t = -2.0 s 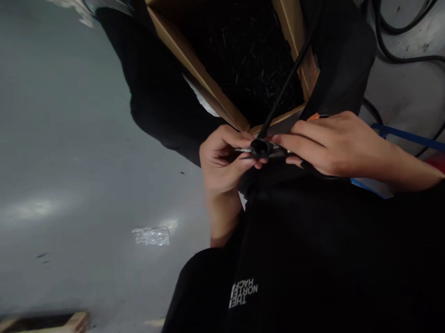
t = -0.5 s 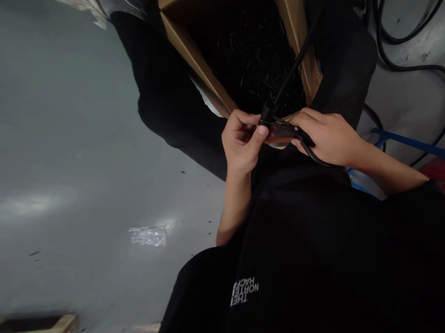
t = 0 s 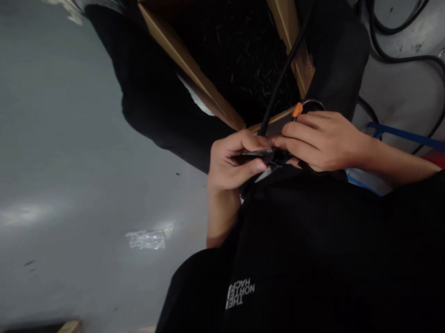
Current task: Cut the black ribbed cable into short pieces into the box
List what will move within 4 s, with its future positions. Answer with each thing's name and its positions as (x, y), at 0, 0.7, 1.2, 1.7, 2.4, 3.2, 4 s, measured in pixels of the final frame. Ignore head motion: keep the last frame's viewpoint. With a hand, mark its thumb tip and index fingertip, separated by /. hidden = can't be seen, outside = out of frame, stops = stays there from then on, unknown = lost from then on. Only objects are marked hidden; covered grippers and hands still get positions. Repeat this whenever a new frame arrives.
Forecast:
black ribbed cable: (278, 85) (266, 56) (274, 59) (270, 62) (279, 92) (240, 78) (250, 69)
black scissors with orange tag: (280, 151) (291, 126) (290, 133) (288, 129) (266, 162) (265, 151) (277, 132)
left hand: (268, 169)/(258, 163) (270, 140)/(263, 124) (256, 133)/(250, 121) (253, 134)/(247, 113) (251, 184)/(241, 181) (254, 165)/(241, 156) (269, 149)/(261, 136)
right hand: (286, 154)/(269, 144) (293, 132)/(281, 118) (291, 134)/(283, 125) (292, 130)/(282, 120) (274, 149)/(251, 161) (274, 155)/(255, 138) (279, 136)/(271, 124)

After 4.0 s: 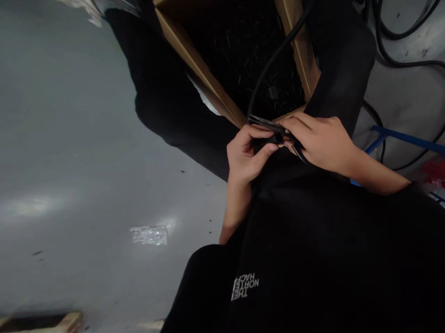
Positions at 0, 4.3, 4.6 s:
black ribbed cable: (263, 74) hidden (227, 187)
black scissors with orange tag: (285, 133) (421, 116) (387, 82)
right hand: (287, 137)/(279, 125) (441, 99)/(429, 94) (390, 83)/(393, 62)

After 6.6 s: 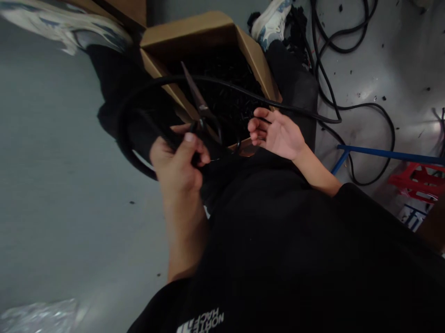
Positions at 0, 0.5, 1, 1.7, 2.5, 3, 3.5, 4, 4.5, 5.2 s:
black ribbed cable: (167, 80) (151, 84) (268, 107) (264, 108) (242, 100) (434, 92) (307, 114) (242, 126) (243, 140) (242, 142)
black scissors with orange tag: (204, 113) (191, 100) (197, 114) (225, 141) (200, 150) (211, 152) (188, 149) (218, 150) (229, 159) (235, 158)
left hand: (199, 134)/(190, 131) (176, 120)/(193, 112) (177, 144)/(178, 144) (227, 154)/(228, 144) (214, 166)/(226, 153) (222, 155)/(233, 149) (207, 138)/(204, 129) (236, 157)/(225, 140) (244, 163)/(235, 148) (252, 160)/(241, 152)
right hand: (266, 109)/(251, 116) (224, 170)/(222, 160) (240, 127)/(237, 109) (232, 140)/(245, 141) (240, 122)/(252, 119) unknown

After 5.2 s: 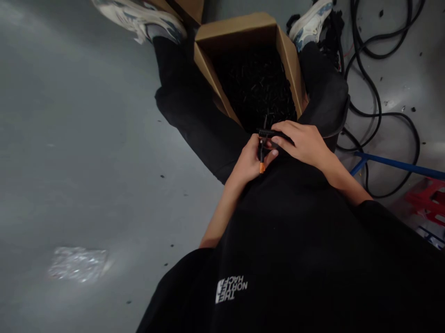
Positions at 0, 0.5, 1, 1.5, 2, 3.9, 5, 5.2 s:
black ribbed cable: (273, 134) (273, 132) (272, 130) (275, 128) (274, 136) (274, 175) (261, 159) (258, 159)
black scissors with orange tag: (263, 148) (264, 147) (265, 148) (266, 146) (268, 148) (259, 148) (278, 143) (279, 142)
left hand: (278, 152)/(268, 144) (274, 150)/(268, 144) (276, 148)/(270, 152) (279, 149)/(271, 151) (281, 151)/(272, 144) (279, 163)/(276, 157) (250, 163)/(243, 151) (250, 162)/(238, 150)
right hand: (273, 137)/(269, 129) (274, 134)/(270, 131) (274, 132)/(272, 132) (275, 129)/(274, 130) (270, 134)/(283, 145) (269, 158)/(263, 132) (282, 171)/(278, 140) (277, 172)/(275, 141)

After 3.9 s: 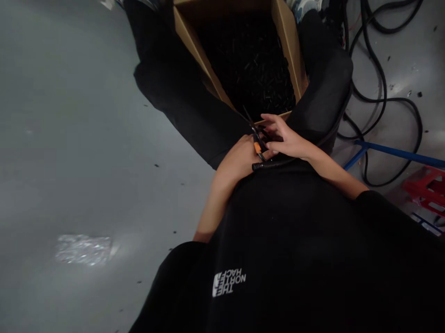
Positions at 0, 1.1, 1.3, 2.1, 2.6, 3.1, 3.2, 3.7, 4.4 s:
black ribbed cable: (273, 165) (257, 148) (254, 147) (200, 86) (258, 97) (248, 100) (250, 101) (255, 100) (249, 99)
black scissors with orange tag: (256, 136) (277, 130) (278, 129) (287, 115) (283, 113) (279, 116) (281, 115) (285, 119) (276, 107)
left hand: (278, 152)/(274, 145) (245, 152)/(236, 138) (245, 151)/(230, 136) (182, 83)/(218, 100) (249, 93)/(254, 122) (258, 104)/(252, 98) (261, 105)/(257, 101) (256, 101)/(255, 107) (262, 101)/(252, 102)
right hand: (266, 146)/(260, 118) (281, 161)/(276, 126) (275, 162)/(273, 127) (283, 138)/(278, 111) (275, 133)/(269, 109) (263, 130)/(272, 116) (264, 130)/(271, 114) (268, 130)/(271, 119) (263, 119)/(270, 111)

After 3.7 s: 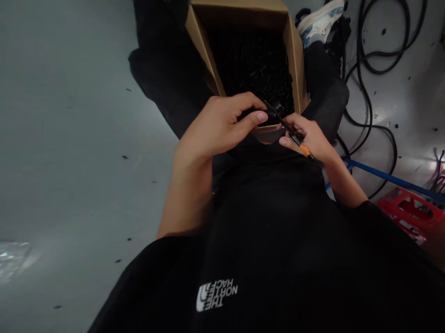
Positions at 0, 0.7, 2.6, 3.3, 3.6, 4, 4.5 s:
black ribbed cable: (268, 113) (260, 110) (209, 82) (155, 123) (148, 121) (188, 113) (145, 108)
black scissors with orange tag: (291, 132) (283, 120) (304, 113) (282, 131) (280, 131) (281, 158) (288, 142)
left hand: (270, 115)/(266, 119) (273, 115)/(262, 112) (217, 94)/(216, 80) (258, 114)/(245, 105) (259, 116)/(245, 104) (267, 162)/(263, 148) (249, 139)/(236, 121)
right hand: (275, 141)/(277, 130) (271, 130)/(275, 123) (303, 119)/(296, 106) (273, 142)/(275, 125) (271, 143)/(275, 128) (275, 171)/(279, 151) (284, 150)/(282, 136)

